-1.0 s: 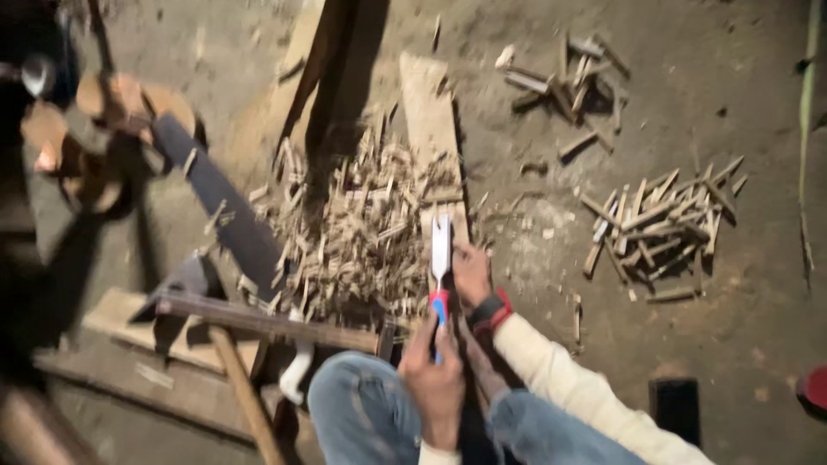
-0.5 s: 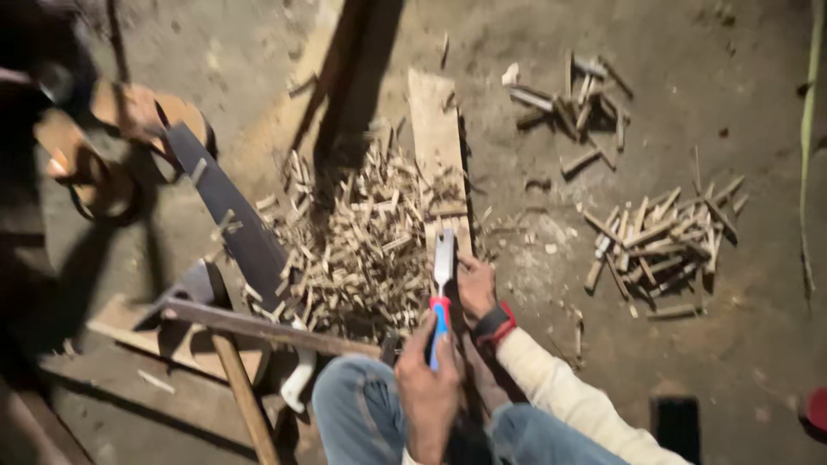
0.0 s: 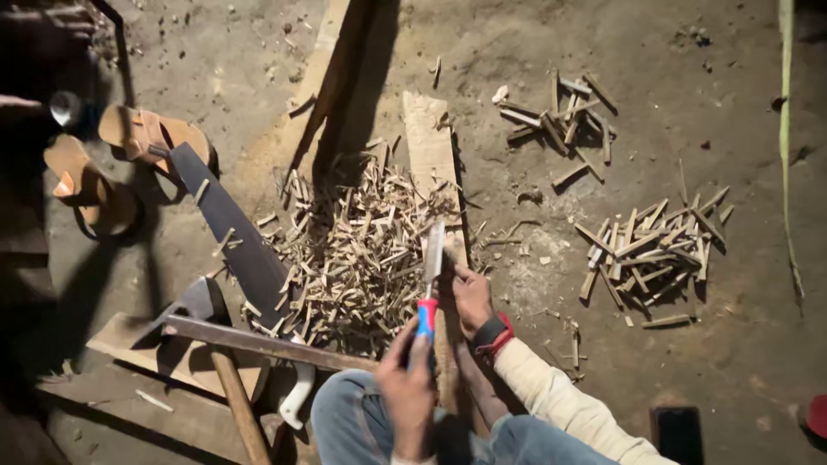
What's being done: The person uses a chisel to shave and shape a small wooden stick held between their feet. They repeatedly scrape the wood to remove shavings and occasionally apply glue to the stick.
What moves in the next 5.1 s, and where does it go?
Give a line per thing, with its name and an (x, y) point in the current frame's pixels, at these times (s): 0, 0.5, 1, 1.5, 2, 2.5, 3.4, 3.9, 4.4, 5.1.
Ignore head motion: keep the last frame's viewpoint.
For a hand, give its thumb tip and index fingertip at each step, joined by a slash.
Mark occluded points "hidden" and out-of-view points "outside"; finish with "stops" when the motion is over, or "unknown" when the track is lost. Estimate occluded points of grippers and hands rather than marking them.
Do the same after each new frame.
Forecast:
chisel with red and blue handle: (429, 294) (429, 328) (437, 327) (440, 320) (418, 335) (424, 358) (422, 361) (429, 357) (432, 356) (397, 311)
thin shaved wooden stick: (447, 258) (444, 273) (450, 272) (449, 269) (433, 274) (449, 259) hidden hidden hidden hidden
small wooden stick: (570, 176) (570, 176) (570, 176) (570, 176) (570, 176) (570, 176) (575, 178) (489, 237) (458, 261) (464, 254)
left hand: (422, 336)/(414, 317) (436, 380)/(422, 358) (444, 375)/(432, 358) (448, 363)/(436, 346) (426, 387)/(414, 368) (434, 406)/(419, 389) (430, 411)/(414, 391) (439, 404)/(425, 386) (444, 406)/(428, 385) (416, 333)/(377, 315)
right hand: (446, 269)/(438, 264) (452, 276)/(451, 266) (452, 280)/(451, 267) (449, 276)/(450, 267) (450, 277)/(446, 267) (465, 275)/(457, 269) (555, 187)/(560, 173) (498, 263)/(499, 246) (467, 280)/(469, 258) (458, 260)/(458, 242)

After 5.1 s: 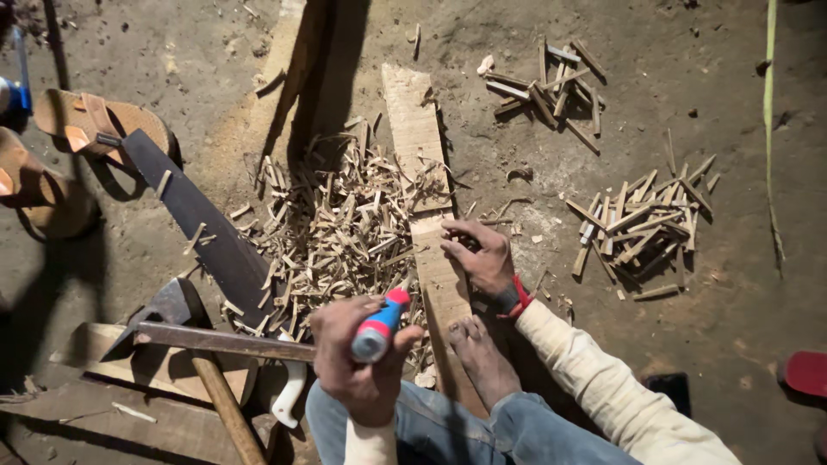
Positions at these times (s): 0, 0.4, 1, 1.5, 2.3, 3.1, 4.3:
chisel with red and blue handle: (392, 304) (367, 255) (387, 213) (391, 211) (438, 231) (424, 246) (401, 370)
small wooden stick: (454, 236) (438, 241) (439, 245) (440, 247) hidden hidden (409, 250)
left hand: (413, 325)/(371, 309) (374, 232)/(345, 224) (429, 184)/(395, 176) (442, 179)/(403, 174) (490, 222)/(450, 205) (472, 239)/(440, 224) (431, 433)/(411, 402)
right hand: (447, 242)/(445, 223) (447, 247)/(444, 231) (448, 255)/(444, 237) (451, 259)/(444, 241) (452, 267)/(450, 250) (451, 239)/(451, 218) (434, 259)/(430, 247)

